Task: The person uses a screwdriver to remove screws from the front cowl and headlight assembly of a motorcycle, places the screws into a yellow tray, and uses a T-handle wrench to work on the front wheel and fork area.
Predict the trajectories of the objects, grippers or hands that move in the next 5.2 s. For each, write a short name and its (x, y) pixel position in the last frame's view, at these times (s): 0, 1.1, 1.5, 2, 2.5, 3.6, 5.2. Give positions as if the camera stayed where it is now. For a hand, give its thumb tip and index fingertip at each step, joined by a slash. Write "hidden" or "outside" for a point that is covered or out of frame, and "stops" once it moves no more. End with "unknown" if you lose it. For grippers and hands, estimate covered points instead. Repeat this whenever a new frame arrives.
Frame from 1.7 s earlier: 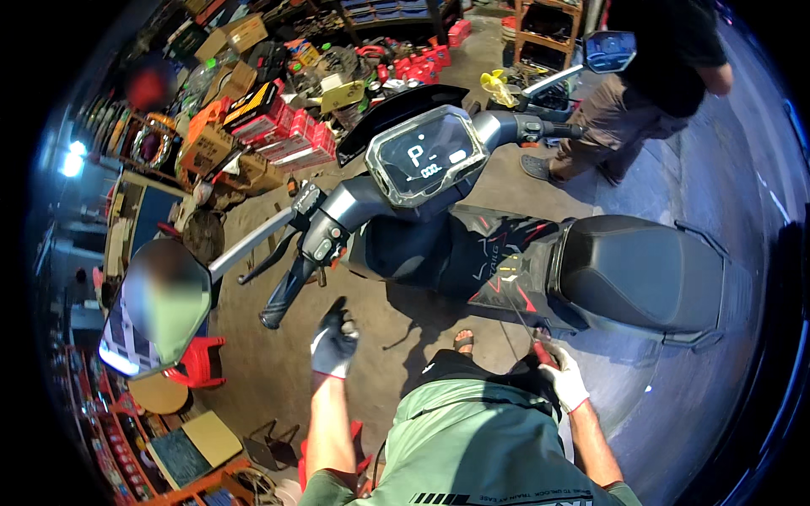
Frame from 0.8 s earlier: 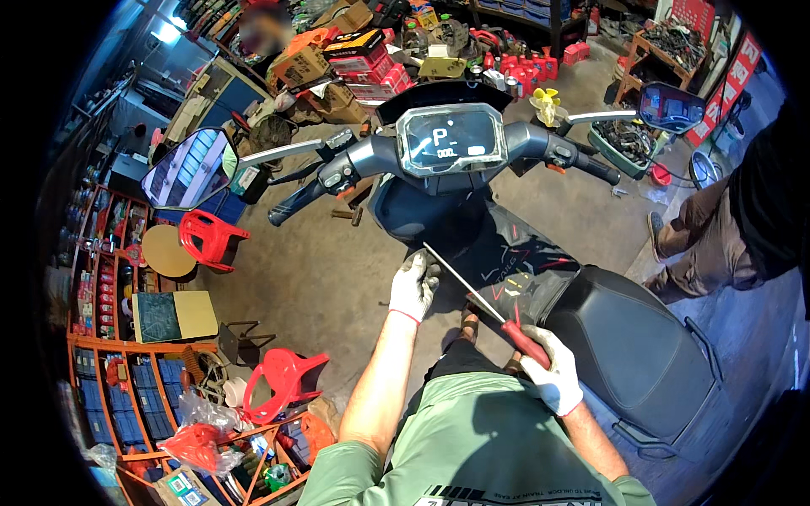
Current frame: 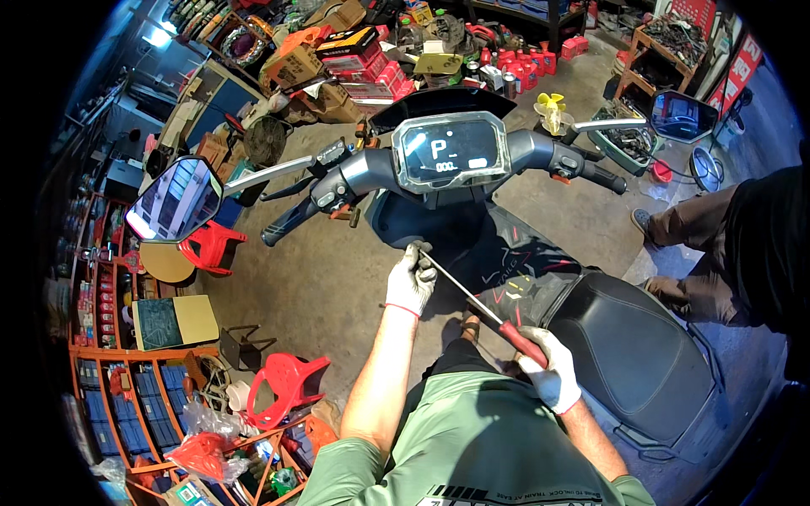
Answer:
red-handled screwdriver: (501, 325) (475, 270) (471, 265) (483, 267) (482, 264) (480, 266) (468, 257)
left hand: (409, 246)/(417, 245) (409, 221)/(411, 224) (420, 225)/(427, 227) (484, 259)/(489, 263) (480, 259)/(486, 259) (478, 258)/(486, 259) (388, 240)/(376, 232)
right hand: (521, 361)/(526, 333) (497, 308)/(502, 280) (499, 290)/(497, 275) (519, 276)/(505, 271) (522, 278)/(514, 267) (515, 287)/(503, 279) (503, 283)/(502, 266)

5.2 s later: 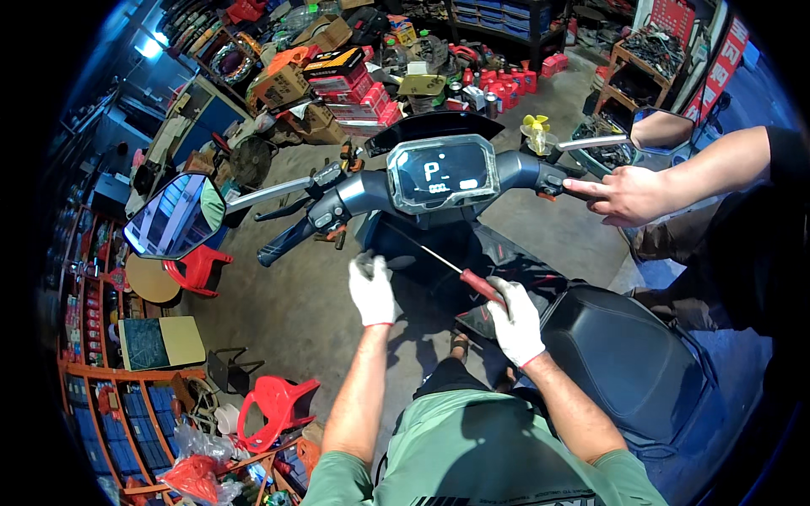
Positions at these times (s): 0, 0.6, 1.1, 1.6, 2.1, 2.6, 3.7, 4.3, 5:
red-handled screwdriver: (462, 273) (462, 279) (462, 275) (462, 276) (464, 275) (458, 278) (462, 272) (460, 275) (507, 315)
left hand: (383, 259)/(370, 250) (379, 245)/(360, 229) (375, 248)/(357, 233) (378, 244)/(360, 229) (379, 243)/(361, 229) (371, 244)/(356, 232) (373, 242)/(358, 230) (375, 243)/(359, 232) (407, 315)/(411, 303)
right hand: (496, 297)/(495, 281) (503, 292)/(488, 290) (489, 301)/(493, 281) (500, 289)/(487, 284) (508, 286)/(488, 290) (487, 297)/(483, 287) (483, 298)/(487, 275) (480, 302)/(483, 278) (523, 349)/(528, 327)

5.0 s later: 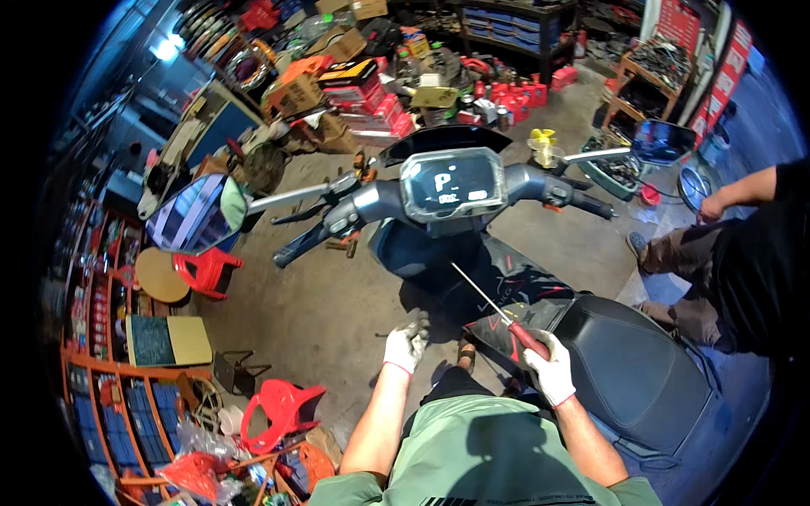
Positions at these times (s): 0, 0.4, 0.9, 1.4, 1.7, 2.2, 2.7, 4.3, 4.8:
red-handled screwdriver: (510, 324) (498, 337) (491, 352) (489, 354) (489, 353) (472, 332) (463, 315) (461, 309) (457, 311)
left hand: (413, 324)/(418, 313) (412, 299)/(415, 293) (401, 293)/(406, 289) (398, 292)/(405, 291) (400, 291)/(405, 294) (395, 273)/(403, 268) (397, 266)/(404, 262) (411, 272)/(417, 271) (410, 272)/(417, 271)
right hand: (525, 356)/(530, 335) (516, 369)/(524, 345) (513, 381)/(518, 357) (509, 383)/(515, 358) (512, 381)/(512, 362) (495, 363)/(501, 340) (487, 345)/(490, 321) (498, 332)/(495, 317) (501, 328)/(488, 324)

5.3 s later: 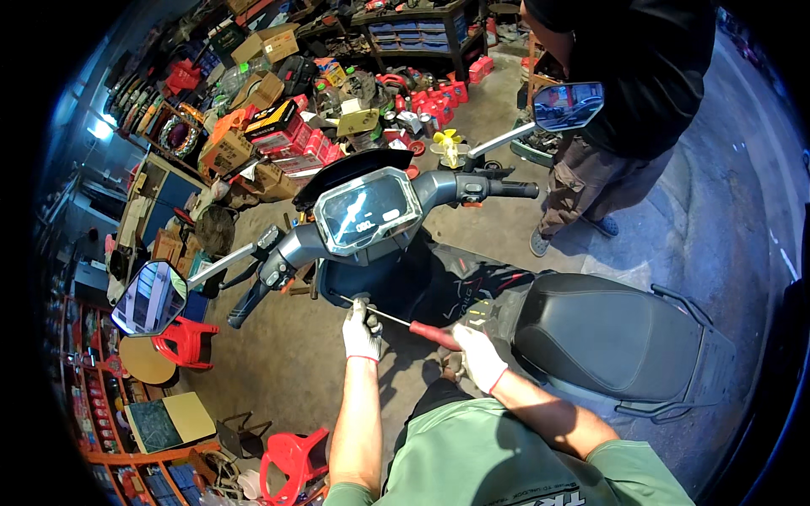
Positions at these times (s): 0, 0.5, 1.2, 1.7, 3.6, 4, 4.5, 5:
red-handled screwdriver: (411, 326) (415, 329) (408, 370) (408, 378) (419, 373) (424, 343) (418, 334) (412, 330)
left hand: (359, 300)/(367, 297) (363, 301)/(373, 299) (354, 336)/(365, 339) (357, 343)/(369, 347) (367, 337)/(377, 337) (370, 309)/(380, 308) (363, 302)/(372, 297) (359, 301)/(368, 298)
right hand: (456, 333)/(445, 328) (456, 334)/(443, 336) (491, 259)/(512, 221) (483, 228)/(498, 188) (495, 226)/(502, 191) (453, 357)/(445, 349) (446, 349)/(444, 335) (445, 361)/(439, 333)

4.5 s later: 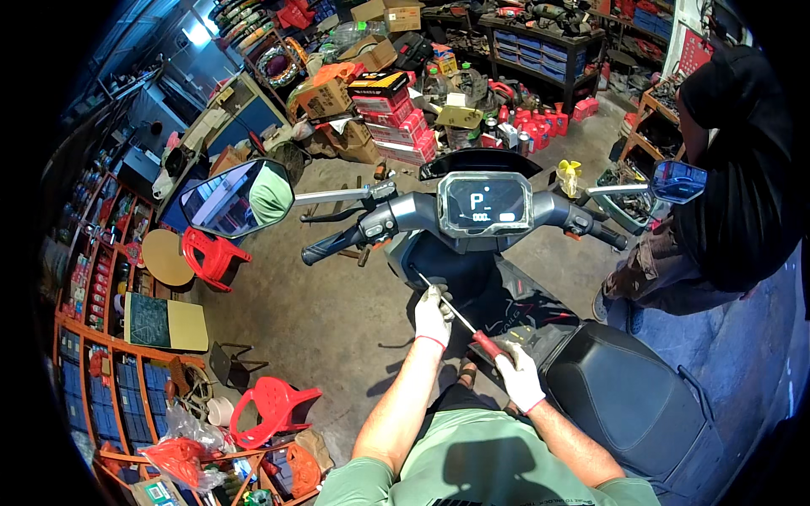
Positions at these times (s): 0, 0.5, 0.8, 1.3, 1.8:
right hand: (499, 357)/(500, 343) (498, 368)/(504, 339) (513, 347)/(501, 346) (517, 344)/(503, 346) (517, 335)/(535, 302)

